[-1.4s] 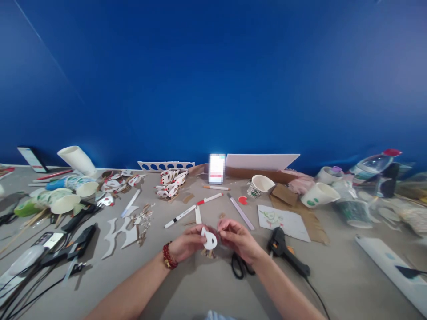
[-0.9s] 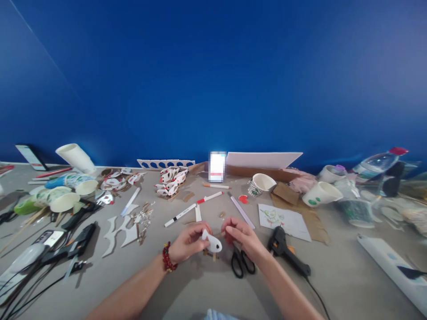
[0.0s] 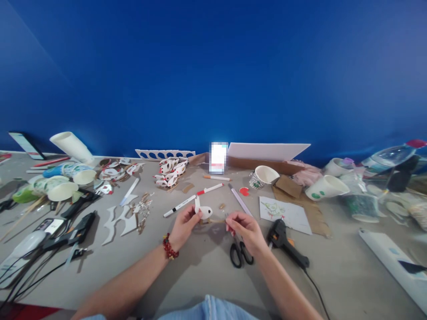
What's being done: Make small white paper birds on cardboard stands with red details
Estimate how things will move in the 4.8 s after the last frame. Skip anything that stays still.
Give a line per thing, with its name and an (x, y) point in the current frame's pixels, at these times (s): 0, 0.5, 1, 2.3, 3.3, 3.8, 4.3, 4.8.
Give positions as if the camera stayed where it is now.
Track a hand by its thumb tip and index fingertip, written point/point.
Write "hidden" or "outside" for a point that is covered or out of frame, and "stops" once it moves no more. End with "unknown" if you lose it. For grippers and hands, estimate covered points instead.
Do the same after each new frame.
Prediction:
curved brown cardboard strip: (217, 221) (214, 234) (212, 230) stops
black hot glue gun: (281, 237) (281, 237) (281, 237) (228, 233) stops
left hand: (204, 212)/(204, 213) (202, 209)/(199, 215) (203, 211)/(201, 214) (202, 210)/(197, 217) stops
right hand: (227, 219)/(228, 225) (222, 230)/(223, 236) (287, 244)/(291, 233) (222, 242)/(221, 244) (221, 243)/(222, 247) stops

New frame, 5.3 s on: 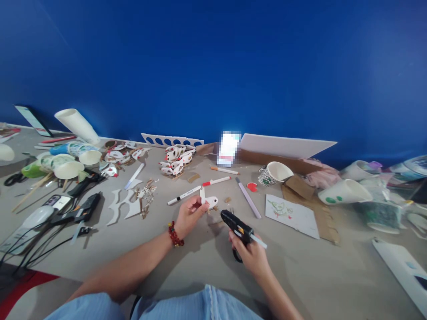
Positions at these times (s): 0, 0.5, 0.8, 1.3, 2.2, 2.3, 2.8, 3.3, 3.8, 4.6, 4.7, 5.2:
curved brown cardboard strip: hidden hidden hidden hidden hidden hidden (215, 223) (215, 223) (215, 223) (219, 227) (218, 224) (217, 214)
black hot glue gun: (238, 228) (235, 227) (235, 227) (235, 226) (234, 226) (234, 226) (247, 233) (297, 239) stops
right hand: (231, 232)/(231, 238) (230, 232)/(232, 239) (230, 232)/(233, 240) (230, 231)/(233, 241) (231, 231)/(233, 241) (231, 232)/(233, 240) (239, 236)/(234, 240) (298, 248)/(302, 240) (231, 228)/(227, 225) (228, 219)/(227, 218) (228, 217)/(228, 216) (227, 214)/(229, 212)

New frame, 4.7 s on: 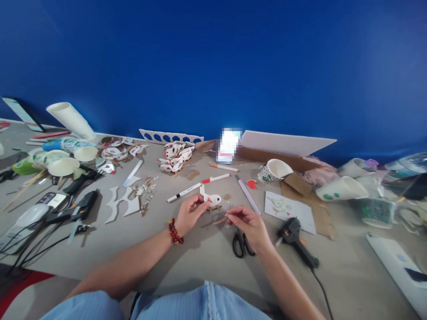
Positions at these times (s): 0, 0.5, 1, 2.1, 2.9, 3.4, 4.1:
white paper bird with red details: (214, 200) (215, 201) (216, 201) (216, 202) (216, 202) (216, 202) (220, 212)
curved brown cardboard strip: (219, 221) (218, 211) (217, 212) (216, 212) (216, 213) (216, 214) (221, 221)
left hand: (209, 202)/(207, 207) (211, 204)/(209, 208) (211, 204)/(208, 209) (212, 204)/(208, 210) (212, 204)/(207, 210) (212, 204)/(208, 209) (217, 213)/(215, 215)
right hand: (229, 214)/(228, 213) (228, 211)/(230, 209) (226, 210)/(230, 211) (225, 210)/(230, 212) (224, 210)/(229, 211) (236, 206)/(232, 206) (224, 209)/(224, 214)

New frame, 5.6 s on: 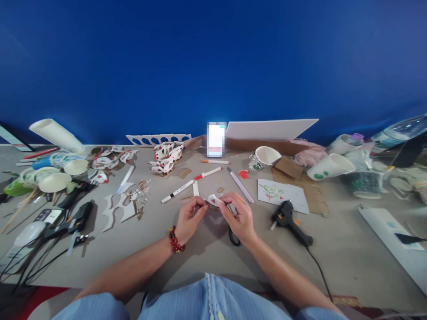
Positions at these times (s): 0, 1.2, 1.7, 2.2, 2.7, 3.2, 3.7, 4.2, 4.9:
left hand: (207, 206)/(206, 209) (213, 209)/(213, 213) (212, 209)/(212, 213) (213, 211)/(213, 213) (212, 210)/(213, 214) (205, 205)/(208, 211) (201, 202)/(210, 205) stops

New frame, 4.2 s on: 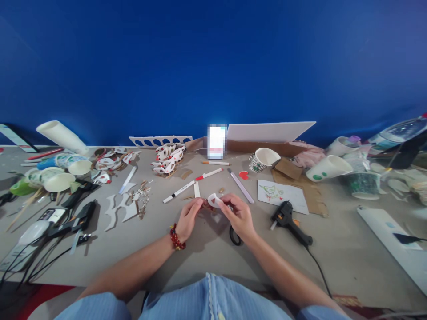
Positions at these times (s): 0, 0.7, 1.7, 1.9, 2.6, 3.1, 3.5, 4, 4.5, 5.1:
left hand: (201, 200)/(210, 204) (202, 200)/(212, 205) (210, 207)/(210, 207) (209, 207)/(211, 208) (210, 207)/(211, 209) (214, 212)/(215, 212) (216, 213)/(217, 214) (210, 208)/(209, 212) (216, 214)/(219, 214) (204, 203)/(206, 202)
right hand: (220, 203)/(219, 206) (221, 202)/(220, 205) (223, 197)/(222, 199) (223, 197)/(221, 197) (220, 199)/(217, 199) (219, 199)/(218, 199) (219, 200)/(217, 200) (220, 199)/(218, 199) (219, 200)/(217, 200) (217, 206)/(214, 204)

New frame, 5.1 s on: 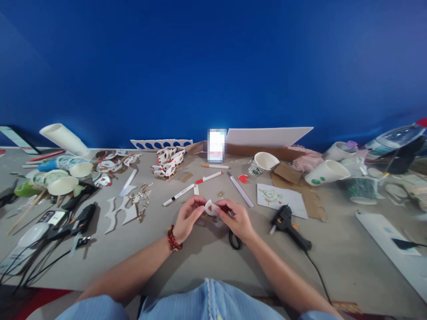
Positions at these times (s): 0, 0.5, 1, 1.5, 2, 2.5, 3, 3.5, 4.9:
white paper bird with red details: (211, 208) (215, 222) (209, 221) (211, 212) (210, 214) (213, 209) (215, 206) (215, 209) (215, 203)
curved brown cardboard strip: (210, 218) (210, 233) (206, 234) (209, 226) (208, 224) (209, 221) (212, 219) (214, 220) (213, 213)
left hand: (203, 206)/(206, 206) (211, 214)/(213, 216) (201, 202)/(206, 206) (205, 209)/(206, 212) (209, 211)/(205, 216) (206, 207)/(207, 212) (211, 224)/(211, 196) (210, 221)/(209, 197) (209, 211)/(210, 210)
right hand: (217, 210)/(214, 207) (221, 213)/(213, 207) (218, 216)/(215, 215) (218, 209)/(216, 207) (217, 210)/(214, 207) (216, 213)/(214, 202) (220, 211)/(217, 198) (219, 211)/(215, 201) (221, 209)/(220, 197)

